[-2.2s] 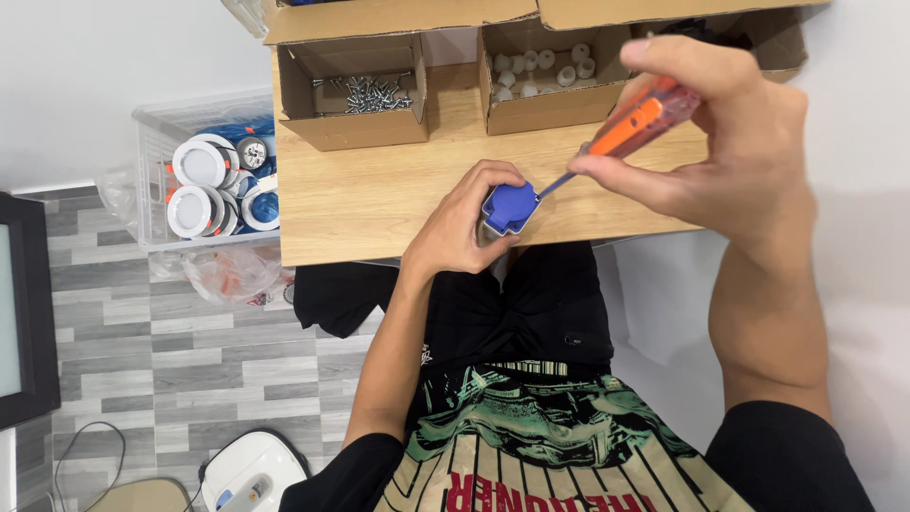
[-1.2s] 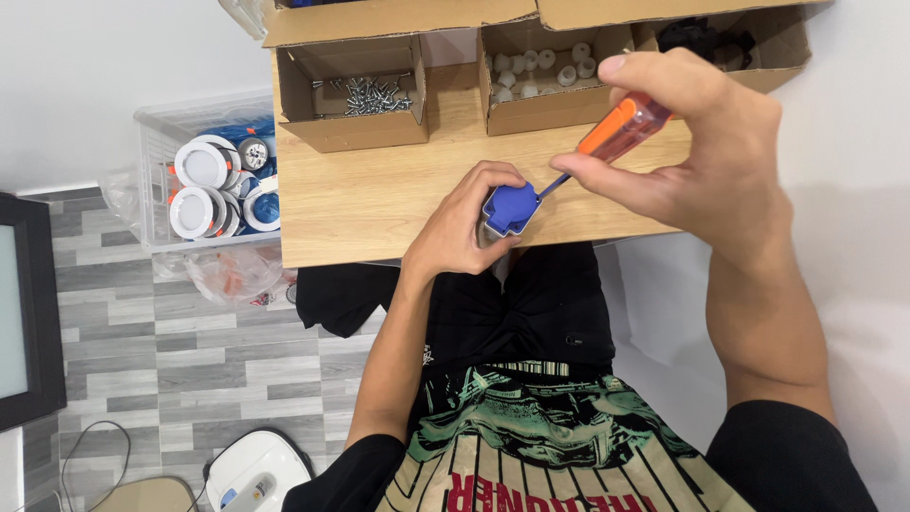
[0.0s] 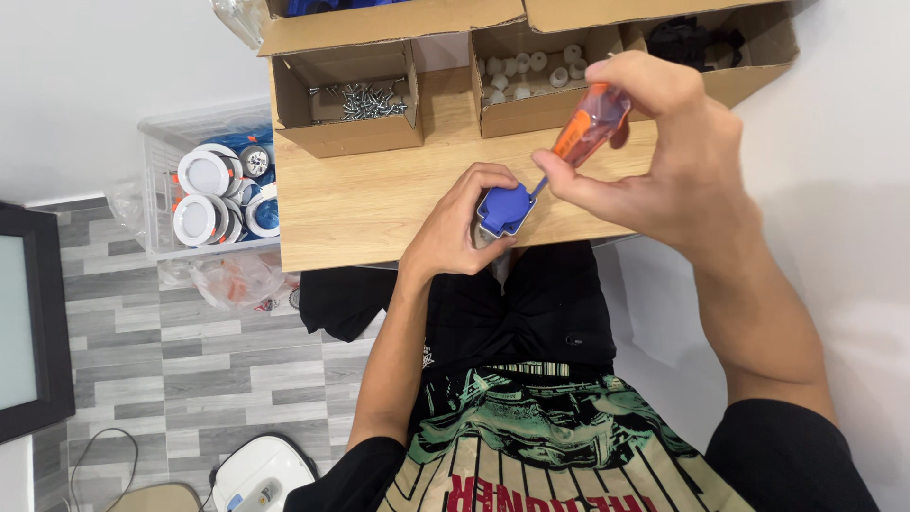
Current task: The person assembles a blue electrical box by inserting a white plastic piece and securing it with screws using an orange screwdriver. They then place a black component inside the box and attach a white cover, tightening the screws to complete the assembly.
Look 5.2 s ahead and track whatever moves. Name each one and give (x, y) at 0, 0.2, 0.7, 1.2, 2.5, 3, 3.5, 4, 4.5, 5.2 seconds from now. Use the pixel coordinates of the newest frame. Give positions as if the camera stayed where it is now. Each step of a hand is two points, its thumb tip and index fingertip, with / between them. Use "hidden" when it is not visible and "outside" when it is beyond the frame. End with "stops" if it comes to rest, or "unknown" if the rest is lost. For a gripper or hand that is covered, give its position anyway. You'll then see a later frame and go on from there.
orange screwdriver: (580, 137) (577, 144) (568, 139) (569, 145) (577, 129) (656, 146) (439, 52) (432, 63) (571, 146) (611, 257)
small silver screw: hidden hidden hidden hidden hidden hidden hidden hidden (391, 114) (461, 251)
left hand: (511, 239)/(514, 188) (513, 240)/(514, 188) (510, 240)/(515, 187) (509, 238)/(514, 187) (524, 251)/(513, 189) (521, 253)/(511, 193) (518, 231)/(508, 179) (519, 237)/(513, 183) (454, 210)/(441, 180) (469, 253)/(462, 244)
right hand: (539, 150)/(602, 74) (515, 162)/(575, 75) (544, 164)/(570, 77) (578, 161)/(571, 77) (539, 156)/(597, 67) (666, 156)/(681, 142) (454, 85)/(472, 43) (438, 87)/(457, 62) (613, 174)/(695, 151) (665, 267)/(706, 246)

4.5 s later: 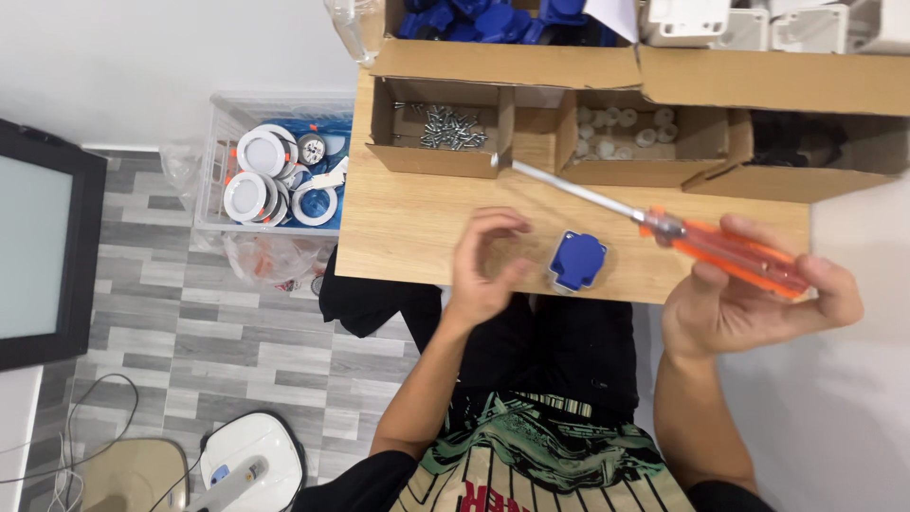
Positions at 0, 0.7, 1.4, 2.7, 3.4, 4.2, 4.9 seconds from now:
orange screwdriver: (671, 230) (667, 329) (649, 348) (778, 342) (720, 280) (708, 268) (699, 268)
small silver screw: (495, 161) (520, 293) (507, 318) (583, 325) (602, 287) stops
left hand: (530, 259)/(520, 226) (529, 298)/(525, 289) (507, 315)/(510, 311) (570, 327)/(560, 287) (580, 296)/(587, 251) stops
right hand: (711, 269)/(806, 268) (724, 353)/(770, 340) (711, 357)/(737, 347) (883, 378)/(869, 331) (767, 279)/(820, 251) (726, 283)/(793, 226) (629, 261)/(735, 219)

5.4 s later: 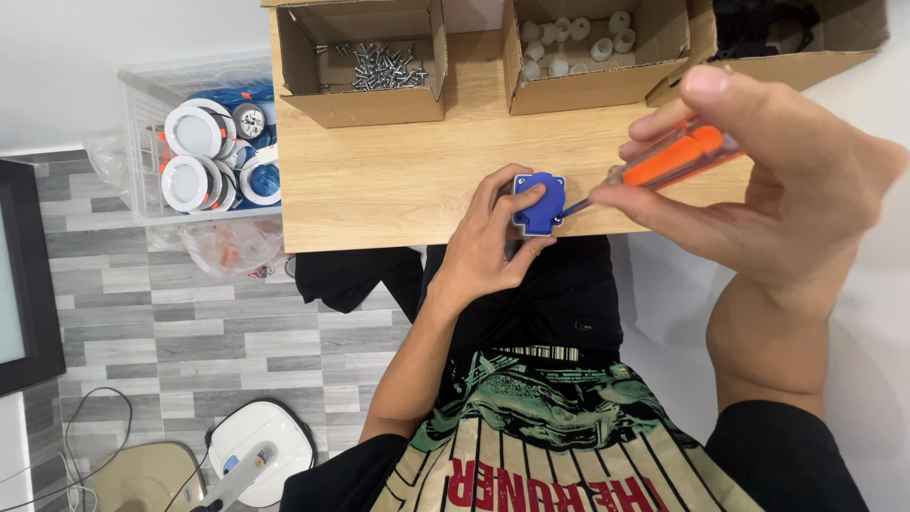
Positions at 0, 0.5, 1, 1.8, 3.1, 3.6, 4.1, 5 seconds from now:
orange screwdriver: (651, 169) (647, 180) (646, 179) (639, 193) (644, 198) (629, 218) (635, 195) (631, 190)
right hand: (591, 189)/(695, 82) (614, 243)/(684, 93) (609, 198)/(663, 107) (636, 217)/(651, 125) (565, 209)/(626, 131) (646, 227)/(612, 195) (568, 213)/(635, 145) (579, 238)/(629, 148)

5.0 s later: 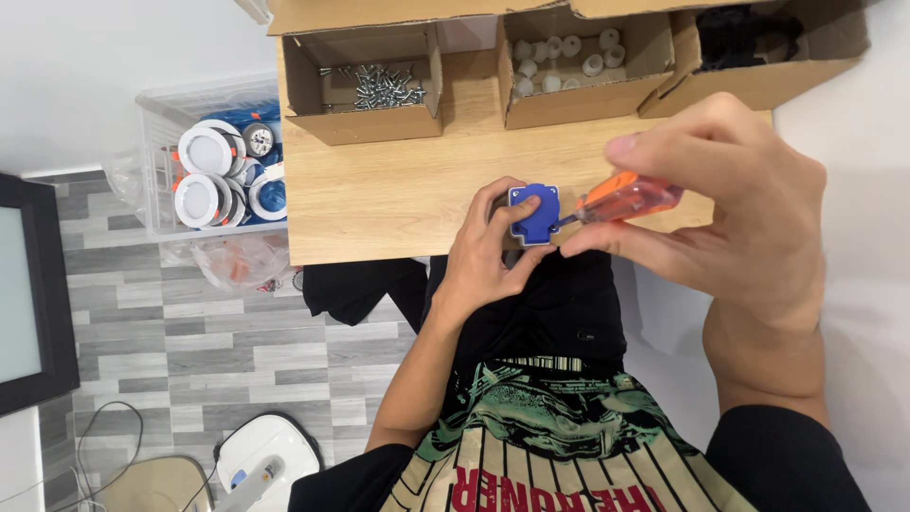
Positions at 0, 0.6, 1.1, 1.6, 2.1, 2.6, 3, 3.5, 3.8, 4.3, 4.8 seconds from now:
orange screwdriver: (616, 199) (643, 203) (532, 89) (461, 59) (524, 83) (626, 280) (615, 316) (589, 290) (579, 287) (594, 285) (535, 296)
small silver screw: (553, 229) (556, 210) stops
small silver screw: hidden hidden hidden hidden (371, 39) (444, 256) (451, 308) (446, 285) (439, 277) (459, 293) (473, 279)
left hand: (552, 245)/(533, 200) (564, 234)/(523, 194) (550, 229)/(526, 181) (543, 218)/(532, 173) (541, 239)/(518, 181) (443, 268)/(429, 230) (450, 301)/(455, 288) (433, 284)/(445, 275) (429, 278)/(439, 267) (446, 295)/(457, 286) (540, 315)/(531, 262)
right hand: (568, 246)/(612, 160) (597, 217)/(673, 181) (552, 129)/(564, 57) (475, 66)/(488, 67) (537, 109)/(597, 99) (661, 301)/(760, 296) (655, 332)/(734, 317) (632, 296)/(687, 284) (616, 298)/(667, 288) (631, 292)/(674, 271) (519, 323)/(534, 275)

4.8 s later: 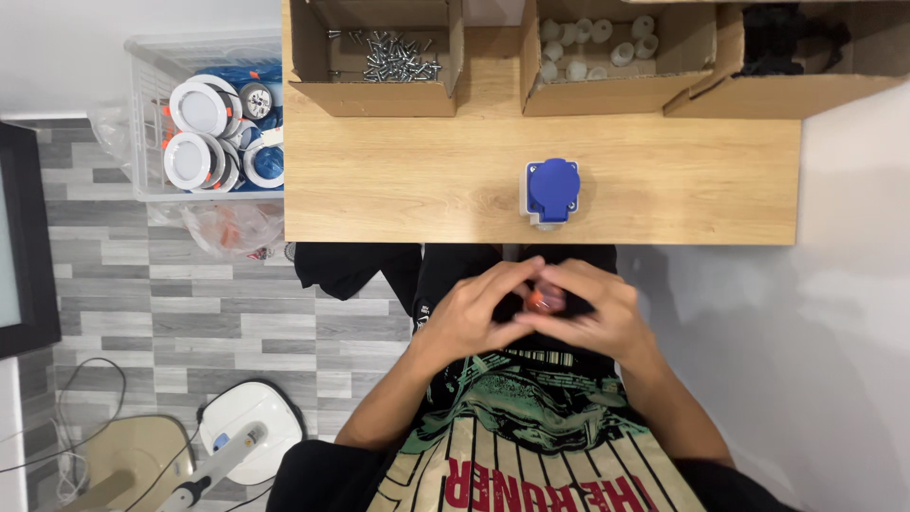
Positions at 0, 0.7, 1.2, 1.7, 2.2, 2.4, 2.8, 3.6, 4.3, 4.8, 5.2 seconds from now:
orange screwdriver: (542, 297) (424, 224) (537, 162) (584, 162) (626, 151) (624, 167) (627, 151) (615, 163) (612, 161) (603, 157) (620, 170)
blue electrical box: (550, 191) (551, 193) (551, 196) (554, 196) (552, 199) (551, 197) (552, 200) (554, 210) (553, 210) (552, 207) (550, 199)
small silver screw: (482, 278) (559, 246) (567, 223) (577, 223) (591, 222) (595, 223) (589, 225) hidden hidden hidden (581, 233)
left hand: (546, 317)/(542, 262) (470, 221)/(308, 222) (576, 187)/(555, 119) (586, 188)/(605, 94) (644, 150)/(673, 107) (613, 135)/(677, 103) (640, 152)/(681, 96) (636, 172)/(669, 98) (650, 175)/(664, 99) (649, 169)/(660, 85) (600, 158)/(667, 98)
right hand: (522, 322)/(543, 275) (552, 222)/(555, 145) (542, 241)/(550, 160) (543, 235)/(552, 155) (542, 234)/(552, 163) (542, 235)/(553, 158) (542, 233)/(553, 165) (540, 235)/(550, 165) (539, 233)/(549, 178) (541, 234)/(553, 171) (541, 236)/(551, 159)

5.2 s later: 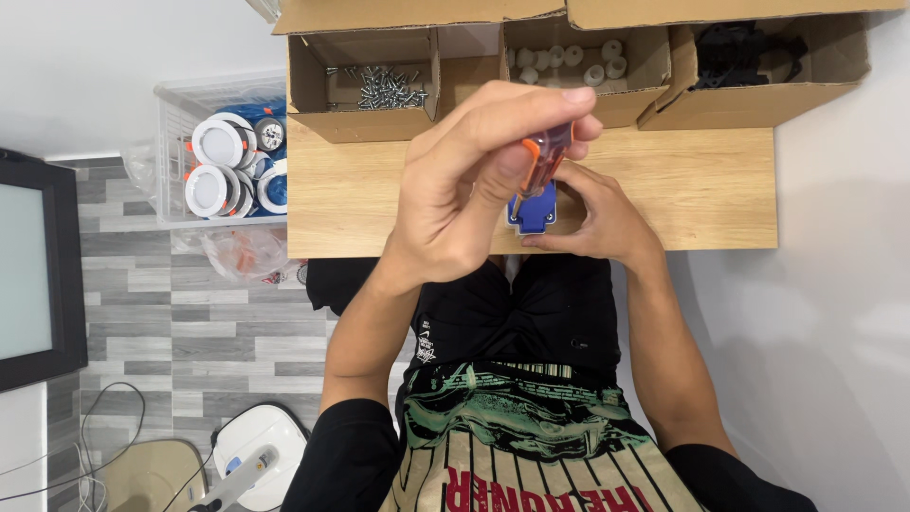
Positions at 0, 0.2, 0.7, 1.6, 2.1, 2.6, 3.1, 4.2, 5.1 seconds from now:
small silver screw: (513, 218) hidden hidden (510, 219) (508, 220) hidden hidden hidden (504, 256)
left hand: (520, 151)/(575, 99) (579, 172)/(574, 101) (563, 169)/(571, 105) (521, 155)/(574, 90) (516, 152)/(572, 94) (542, 157)/(576, 99) (556, 165)/(578, 108) (575, 173)/(566, 90) (532, 148)/(622, 70)

